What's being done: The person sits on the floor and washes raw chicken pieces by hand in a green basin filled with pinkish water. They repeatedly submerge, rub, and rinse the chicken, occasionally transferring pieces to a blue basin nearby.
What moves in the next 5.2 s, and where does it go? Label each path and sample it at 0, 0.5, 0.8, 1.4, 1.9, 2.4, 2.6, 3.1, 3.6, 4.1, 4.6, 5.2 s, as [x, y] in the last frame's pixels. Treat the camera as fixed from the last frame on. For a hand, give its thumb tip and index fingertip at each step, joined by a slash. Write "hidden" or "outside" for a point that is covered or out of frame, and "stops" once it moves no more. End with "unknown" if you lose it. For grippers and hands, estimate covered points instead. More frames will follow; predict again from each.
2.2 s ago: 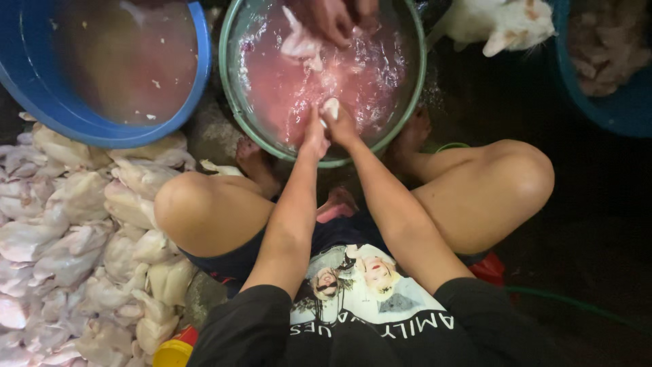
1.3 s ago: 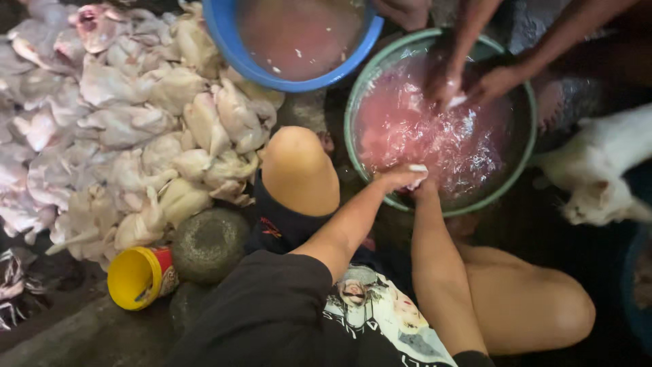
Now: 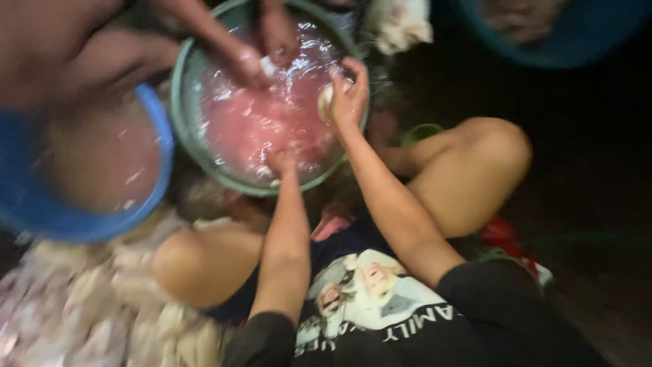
raw chicken piece: hidden [301, 145] [291, 128] [301, 136] [314, 131] [320, 129] [310, 124] [312, 134] [310, 120] [312, 129] [315, 137] [325, 132]
left hand: [291, 138]/[285, 143] [306, 130]/[283, 124] [282, 117]/[287, 110] [281, 122]/[285, 125] [313, 115]/[316, 120] [314, 120]/[309, 116] [304, 119]/[308, 123] [303, 131]/[298, 126] [305, 124]/[312, 122] [309, 125]/[304, 124] [305, 123]/[307, 123] [317, 124]/[319, 124]
right hand: [336, 71]/[348, 62] [339, 60]/[345, 37] [298, 122]/[299, 127] [301, 118]/[301, 121] [308, 108]/[313, 114] [328, 99]/[319, 109] [299, 116]/[300, 120] [326, 104]/[321, 109] [311, 111]/[304, 107] [311, 122]/[305, 120] [309, 124]/[310, 126] [334, 105]/[328, 107]

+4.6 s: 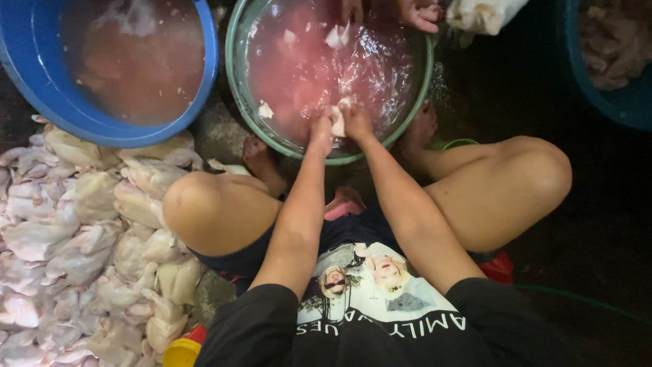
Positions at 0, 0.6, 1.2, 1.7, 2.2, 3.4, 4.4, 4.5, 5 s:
raw chicken piece: [339, 117] [351, 116] [349, 100] [348, 101] [347, 99] [285, 97] [339, 110] [343, 116] [334, 112]
left hand: [334, 100]/[336, 101] [346, 104]/[348, 105] [343, 106]/[343, 104] [345, 104]/[346, 108] [344, 104]/[346, 107] [262, 90]/[267, 83] [333, 97]/[332, 96] [331, 95]/[332, 96] [307, 89]/[324, 94]
right hand: [337, 102]/[338, 105] [369, 90]/[363, 90] [342, 96]/[340, 96] [339, 98]/[337, 105] [339, 98]/[342, 100] [390, 72]/[386, 76] [342, 99]/[339, 106] [340, 99]/[330, 105] [356, 90]/[348, 91]

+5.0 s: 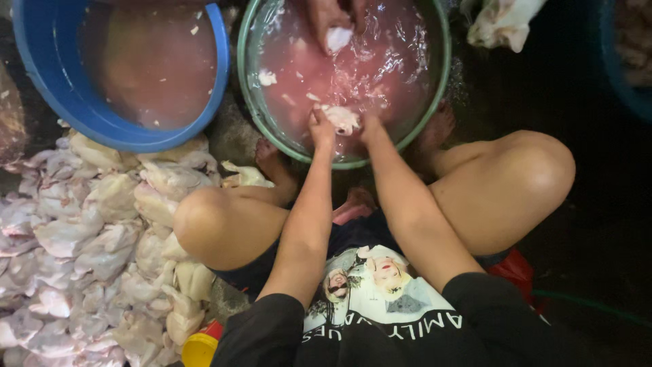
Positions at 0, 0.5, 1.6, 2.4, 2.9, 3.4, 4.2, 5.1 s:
raw chicken piece: [341, 118] [352, 119] [330, 107] [352, 111] [345, 108] [357, 122] outside hidden
left hand: [314, 97]/[331, 102] [341, 100]/[344, 99] [349, 99]/[336, 95] [368, 104]/[367, 108] [353, 99]/[348, 96] [322, 99]/[327, 103] [348, 116]/[340, 111] [325, 89]/[315, 88]
right hand: [363, 96]/[355, 97] [359, 98]/[353, 103] [345, 92]/[342, 93] [374, 80]/[373, 89] [359, 89]/[345, 99] [353, 115]/[355, 100] outside [356, 102]/[360, 102]

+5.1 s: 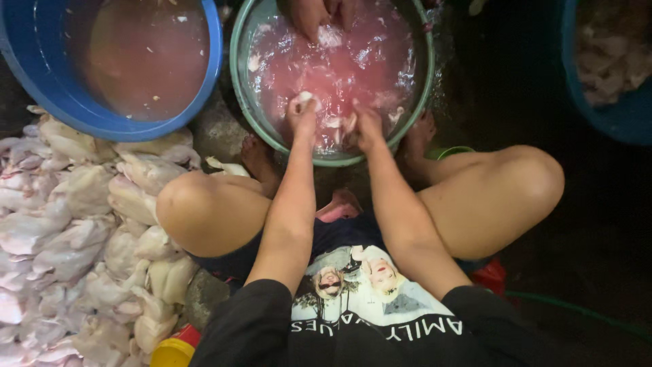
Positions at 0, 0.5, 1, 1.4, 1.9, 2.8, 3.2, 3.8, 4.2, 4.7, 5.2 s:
raw chicken piece: [306, 102] [337, 111] [326, 110] [325, 114] [324, 112] [323, 111] [319, 110] [321, 108] [310, 106] [275, 103] [331, 137]
left hand: [314, 90]/[303, 89] [349, 103]/[343, 98] [311, 93]/[324, 98] [326, 104]/[328, 103] [328, 107]/[328, 107] [327, 112]/[317, 104] [324, 113]/[317, 102] [328, 111]/[320, 103] [315, 109]/[307, 100] [274, 98]/[276, 94] [338, 120]/[342, 132]
right hand: [345, 105]/[349, 106] [331, 111]/[335, 112] [351, 90]/[352, 92] [325, 118]/[327, 114] [327, 113]/[324, 110] [327, 106]/[314, 109] [353, 104]/[349, 104] [344, 103]/[333, 102] [354, 103]/[346, 99] [374, 90]/[369, 92] [326, 105]/[330, 106]

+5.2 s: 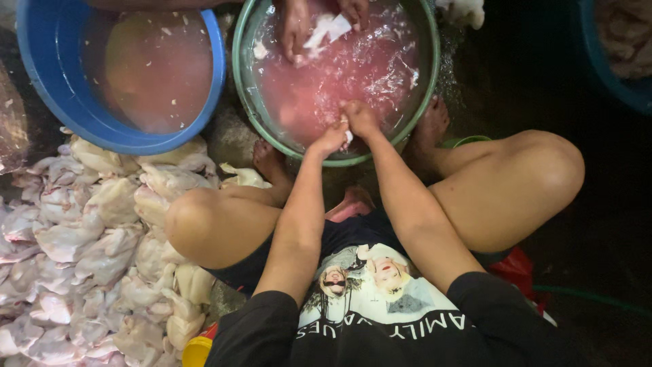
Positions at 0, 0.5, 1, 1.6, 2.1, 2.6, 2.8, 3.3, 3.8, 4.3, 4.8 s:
raw chicken piece: [346, 133] [356, 122] [348, 118] [339, 114] [357, 124] [336, 107] [337, 115] [302, 106] [289, 101] [323, 113] [322, 109]
left hand: [352, 114]/[357, 126] [354, 118]/[359, 126] [358, 108]/[356, 102] [330, 102]/[338, 105] [356, 108]/[359, 111] [340, 107]/[343, 103] [327, 101]/[324, 100] [303, 108]/[303, 102] [286, 100]/[294, 95] [305, 106]/[320, 106] [313, 97]/[323, 102]
right hand: [339, 99]/[343, 101] [391, 75]/[372, 86] [356, 87]/[357, 108] [358, 84]/[349, 92] [379, 80]/[371, 92] [335, 96]/[333, 101] [346, 99]/[341, 104] [335, 112]/[339, 124] [387, 71]/[387, 79] [338, 97]/[334, 99] [344, 99]/[340, 97]

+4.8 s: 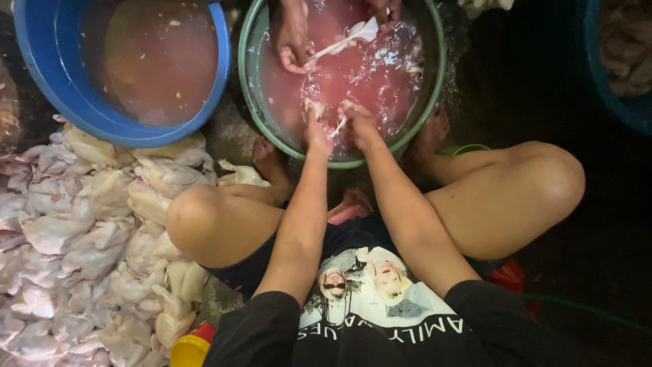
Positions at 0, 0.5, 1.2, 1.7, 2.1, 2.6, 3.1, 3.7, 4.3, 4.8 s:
raw chicken piece: [320, 112] [334, 114] [324, 111] [320, 112] [327, 110] [319, 113] [321, 116] [339, 110] [567, 28] hidden
left hand: [311, 100]/[321, 105] [352, 117]/[343, 109] [341, 110]/[333, 104] [338, 107]/[334, 104] [342, 110]/[338, 105] [336, 109]/[326, 106] [324, 106]/[321, 103] [347, 126]/[348, 114] [348, 126]/[327, 106] [344, 112]/[322, 104]
right hand: [342, 103]/[338, 101] [352, 95]/[349, 96] [337, 120]/[341, 106] [340, 108]/[340, 105] [355, 95]/[349, 107] [365, 95]/[357, 105] [350, 105]/[349, 102] [334, 110]/[337, 103] outside/[636, 3] [387, 60]/[390, 52]

